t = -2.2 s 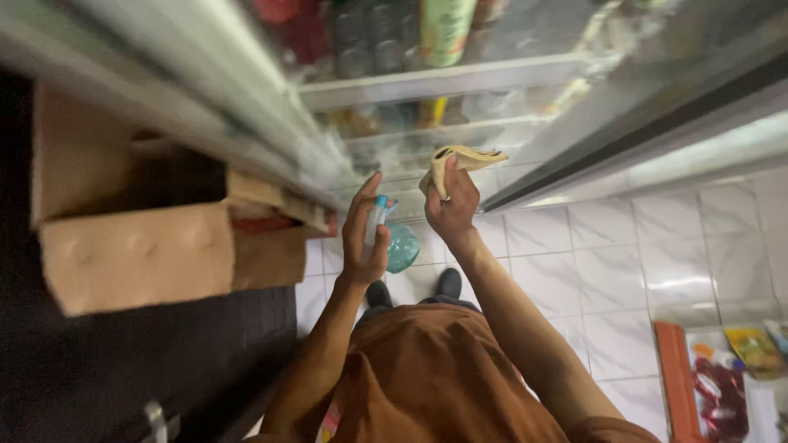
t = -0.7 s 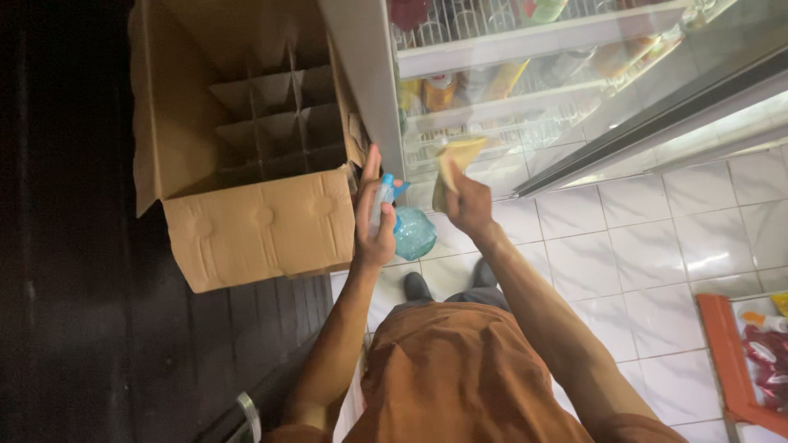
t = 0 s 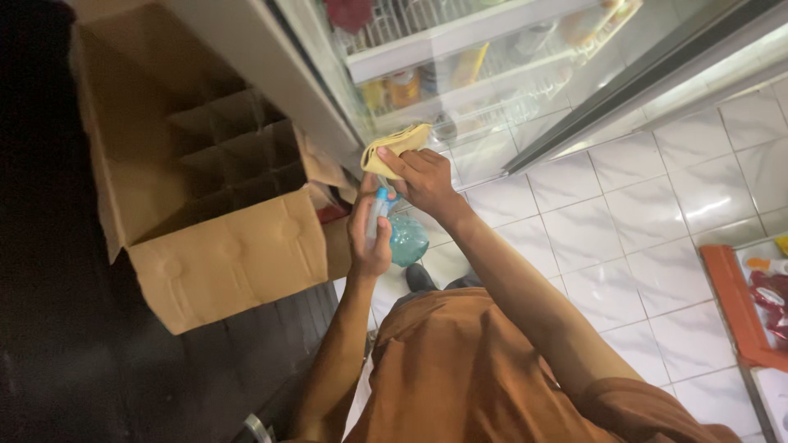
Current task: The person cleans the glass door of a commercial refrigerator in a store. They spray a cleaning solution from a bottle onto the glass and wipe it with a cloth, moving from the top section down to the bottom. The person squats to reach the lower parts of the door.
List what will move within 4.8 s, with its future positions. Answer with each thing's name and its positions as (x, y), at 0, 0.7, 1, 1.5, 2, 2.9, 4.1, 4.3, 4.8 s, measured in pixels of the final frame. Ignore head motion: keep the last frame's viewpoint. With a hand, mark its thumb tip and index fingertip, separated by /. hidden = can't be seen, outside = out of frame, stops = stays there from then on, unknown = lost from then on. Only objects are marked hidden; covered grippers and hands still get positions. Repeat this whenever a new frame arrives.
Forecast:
teal spray bottle: (399, 231) (513, 195) (559, 194) (548, 204) (429, 243) (422, 238) (560, 206) (527, 213) (422, 258)
folded yellow cloth: (394, 146) (546, 111) (615, 105) (593, 128) (432, 170) (405, 160) (584, 126) (550, 137) (414, 180)
left hand: (384, 220)/(391, 201) (513, 175)/(509, 161) (563, 170)/(555, 162) (552, 178)/(545, 168) (417, 225)/(415, 208) (407, 229)/(407, 202) (574, 185)/(574, 163) (539, 192)/(535, 169) (418, 240)/(406, 210)
right hand: (391, 172)/(380, 148) (528, 135)/(540, 112) (592, 123)/(607, 104) (581, 141)/(604, 113) (427, 190)/(426, 163) (392, 193)/(393, 156) (567, 150)/(587, 119) (529, 159)/(535, 138) (406, 205)/(403, 174)

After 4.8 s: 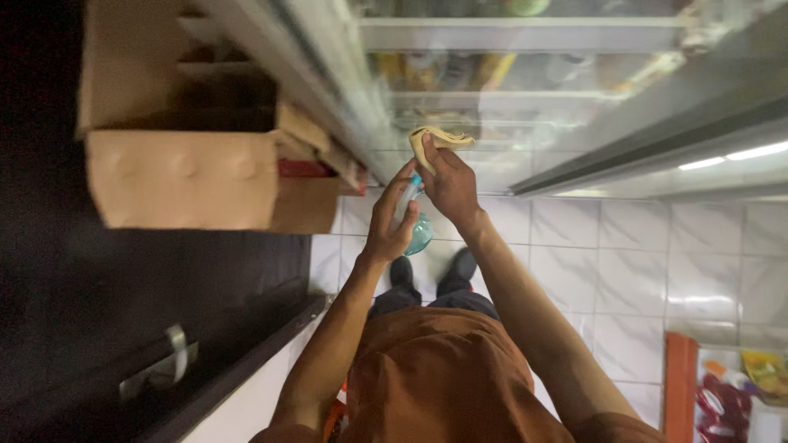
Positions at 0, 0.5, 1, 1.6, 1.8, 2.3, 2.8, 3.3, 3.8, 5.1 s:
teal spray bottle: (415, 223) (386, 226) (500, 225) (489, 226) (457, 236) (465, 221) (454, 236) (326, 241) (397, 252) (415, 265)
folded yellow cloth: (435, 141) (405, 136) (592, 157) (596, 187) (542, 169) (588, 166) (557, 175) (324, 164) (436, 152) outside
left hand: (416, 202)/(415, 169) (381, 195)/(383, 177) (514, 186)/(518, 184) (497, 183)/(491, 187) (456, 194)/(452, 198) (468, 193)/(469, 182) (450, 230)/(460, 196) (300, 243)/(308, 194) (384, 261)/(403, 197) (396, 288)/(435, 152)
right hand: (418, 166)/(425, 130) (403, 164)/(394, 132) (582, 177)/(616, 148) (590, 199)/(612, 180) (529, 179)/(542, 164) (571, 179)/(586, 169) (511, 177)/(548, 162) (315, 182)/(307, 159) (402, 180)/(420, 154) (525, 43)/outside

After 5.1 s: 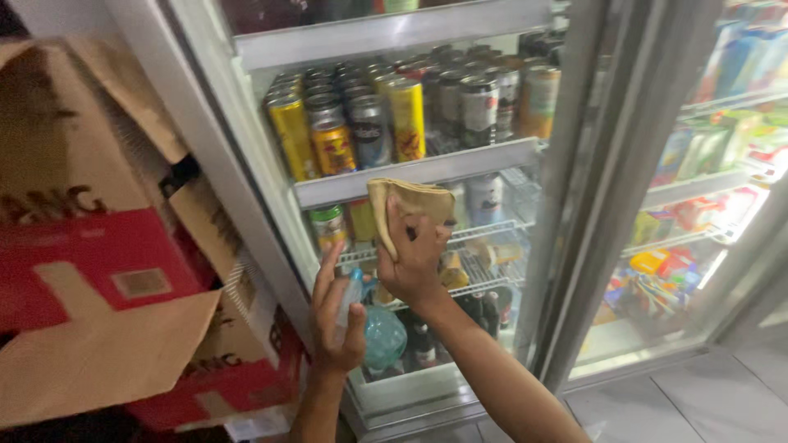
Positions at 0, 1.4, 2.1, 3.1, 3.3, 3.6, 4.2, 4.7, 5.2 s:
teal spray bottle: (374, 329) (494, 285) (404, 318) (364, 351) (415, 350) (487, 353) (434, 379) (350, 421) (347, 423)
folded yellow cloth: (408, 209) (537, 158) (443, 188) (329, 254) (405, 247) (525, 235) (445, 276) (322, 331) (324, 313)
left hand: (356, 301)/(366, 279) (505, 251)/(498, 251) (394, 288)/(399, 277) (339, 347)/(346, 320) (404, 335)/(410, 313) (488, 327)/(489, 317) (419, 362)/(425, 344) (322, 414)/(324, 385) (322, 405)/(330, 385)
right hand: (383, 242)/(394, 201) (529, 185)/(531, 151) (427, 225)/(424, 191) (346, 281)/(323, 259) (418, 275)/(403, 250) (521, 270)/(517, 237) (445, 305)/(435, 279) (333, 356)/(302, 342) (338, 335)/(306, 324)

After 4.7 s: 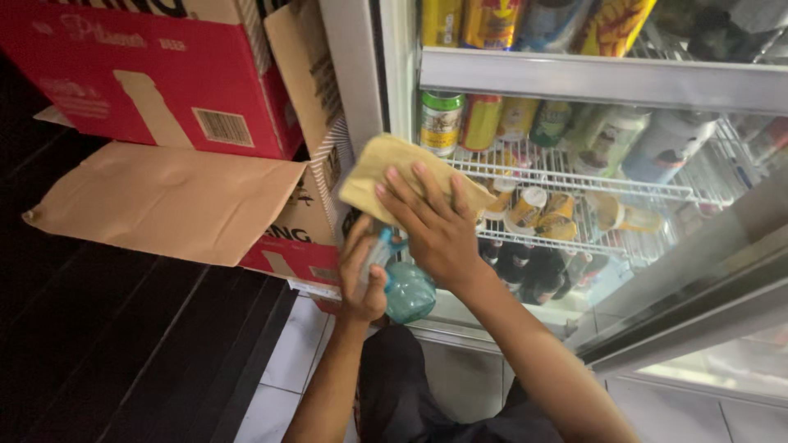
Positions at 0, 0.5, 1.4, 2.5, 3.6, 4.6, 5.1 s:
teal spray bottle: (401, 284) (398, 284) (559, 314) (473, 306) (427, 294) (599, 310) (497, 316)
folded yellow cloth: (406, 182) (417, 163) (659, 248) (516, 209) (426, 225) (697, 252) (520, 253)
left hand: (378, 269)/(388, 236) (381, 260)/(394, 239) (580, 298)/(574, 284) (467, 294)/(468, 270) (403, 283)/(411, 257) (610, 297)/(600, 286) (483, 305)/(489, 284)
right hand: (407, 213)/(382, 184) (422, 194)/(393, 168) (640, 278)/(654, 242) (499, 241)/(500, 208) (425, 243)/(404, 219) (676, 276)/(705, 243) (518, 274)/(510, 244)

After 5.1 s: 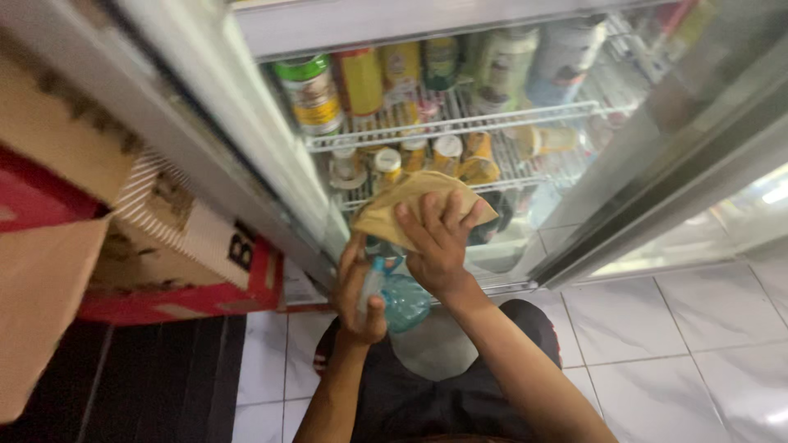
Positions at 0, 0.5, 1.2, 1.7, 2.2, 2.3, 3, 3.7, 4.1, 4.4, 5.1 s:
teal spray bottle: (396, 298) (299, 332) (283, 368) (289, 371) (326, 360) (349, 349) (503, 311) (508, 311) (386, 341) (393, 345) (546, 317)
folded yellow cloth: (419, 209) (329, 253) (294, 279) (290, 269) (349, 269) (341, 264) (561, 222) (596, 209) (369, 253) (382, 285) (647, 241)
left hand: (371, 300)/(388, 257) (249, 336)/(275, 290) (232, 362)/(261, 320) (250, 381)/(271, 332) (294, 366)/(313, 322) (318, 351)/(333, 309) (499, 298)/(499, 273) (500, 305)/(499, 272) (348, 345)/(352, 294) (365, 344)/(371, 314) (547, 300)/(544, 282)
right hand: (423, 231)/(403, 204) (345, 266)/(304, 256) (315, 304)/(270, 295) (305, 296)/(265, 287) (361, 283)/(318, 275) (359, 280)/(317, 270) (548, 250)/(552, 221) (554, 231)/(572, 209) (380, 275)/(367, 245) (384, 296)/(361, 276) (620, 253)/(646, 225)

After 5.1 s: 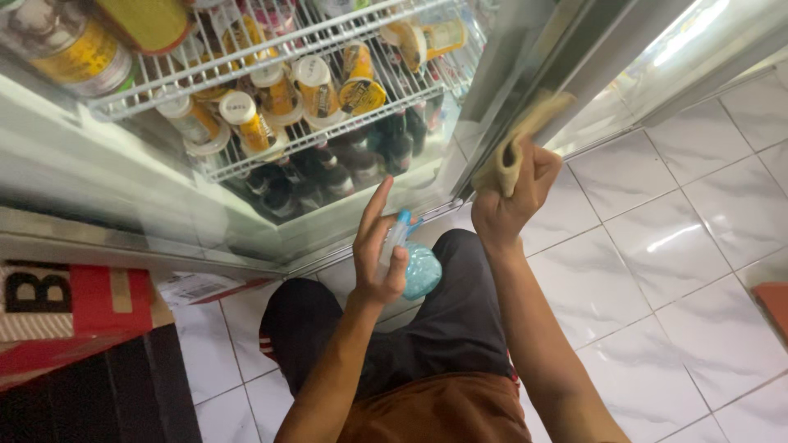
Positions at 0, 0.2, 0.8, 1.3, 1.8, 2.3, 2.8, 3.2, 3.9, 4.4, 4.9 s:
teal spray bottle: (411, 262) (403, 267) (265, 362) (242, 374) (370, 295) (412, 278) (270, 355) (243, 371) (385, 303) (374, 311) (224, 399)
folded yellow cloth: (520, 143) (500, 134) (210, 291) (237, 299) (456, 179) (471, 168) (209, 299) (187, 324) (443, 203) (433, 211) (199, 339)
left hand: (401, 248)/(413, 218) (393, 254)/(404, 225) (223, 365)/(231, 318) (202, 383)/(225, 336) (357, 283)/(372, 250) (400, 260)/(410, 235) (230, 357)/(228, 314) (202, 384)/(206, 341) (372, 291)/(383, 263) (361, 297)/(371, 268) (181, 407)/(177, 363)
right hand: (497, 161)/(514, 124) (469, 169)/(486, 121) (230, 303)/(188, 288) (257, 299)/(207, 296) (442, 201)/(450, 168) (451, 197)/(454, 170) (235, 309)/(194, 290) (214, 329)/(167, 311) (426, 212)/(438, 194) (421, 229)/(415, 216) (228, 349)/(188, 328)

